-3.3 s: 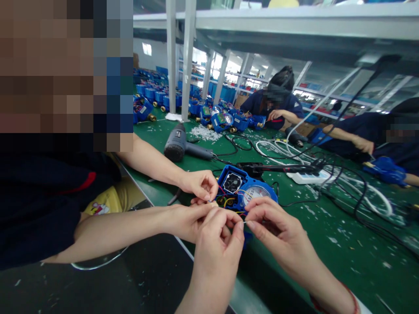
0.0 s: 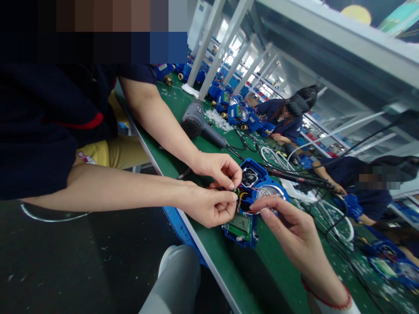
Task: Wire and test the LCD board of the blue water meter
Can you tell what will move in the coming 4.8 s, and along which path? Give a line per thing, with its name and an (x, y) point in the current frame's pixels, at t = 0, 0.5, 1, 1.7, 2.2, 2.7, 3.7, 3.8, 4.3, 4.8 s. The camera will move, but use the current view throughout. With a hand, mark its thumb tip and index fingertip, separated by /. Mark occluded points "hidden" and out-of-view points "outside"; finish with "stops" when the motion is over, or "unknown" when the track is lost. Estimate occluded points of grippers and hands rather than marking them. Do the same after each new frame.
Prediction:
right hand: (261, 210)/(255, 211) (263, 198)/(258, 203) (283, 215)/(277, 203) (279, 265)/(264, 264) (280, 269)/(269, 272) (278, 268)/(273, 276) (281, 273)/(273, 278) (283, 275)/(272, 279) (281, 275)/(267, 275) (286, 278)/(266, 272)

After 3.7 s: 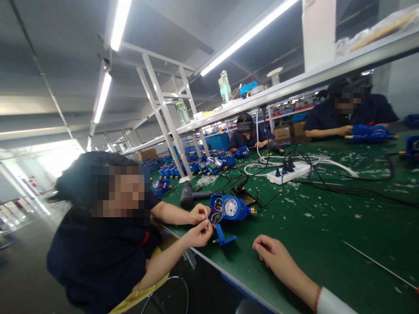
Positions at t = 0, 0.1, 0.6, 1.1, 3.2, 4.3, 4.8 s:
right hand: (255, 245)/(256, 252) (256, 245)/(256, 253) (254, 246)/(255, 254) (254, 245)/(255, 253) (249, 246)/(256, 255) (239, 220)/(244, 213) (235, 211)/(247, 200)

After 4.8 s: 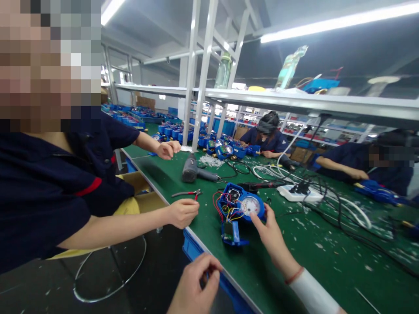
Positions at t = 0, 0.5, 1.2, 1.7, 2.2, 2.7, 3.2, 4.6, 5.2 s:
blue water meter with LCD board and wires: (241, 207) (240, 210) (329, 285) (361, 294) (333, 282) (331, 280) (330, 279) (332, 280) (332, 282)
left hand: (223, 272)/(224, 274) (233, 191)/(230, 191) (319, 292)/(293, 280) outside outside outside outside outside outside

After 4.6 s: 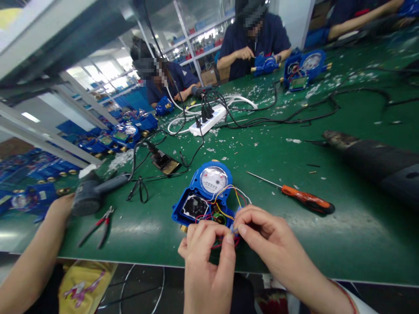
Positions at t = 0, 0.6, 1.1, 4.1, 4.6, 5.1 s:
left hand: (225, 234)/(233, 246) (217, 240)/(224, 246) (218, 209)/(223, 199) unknown
right hand: (237, 225)/(237, 238) (267, 217)/(265, 228) (245, 205)/(243, 207) unknown

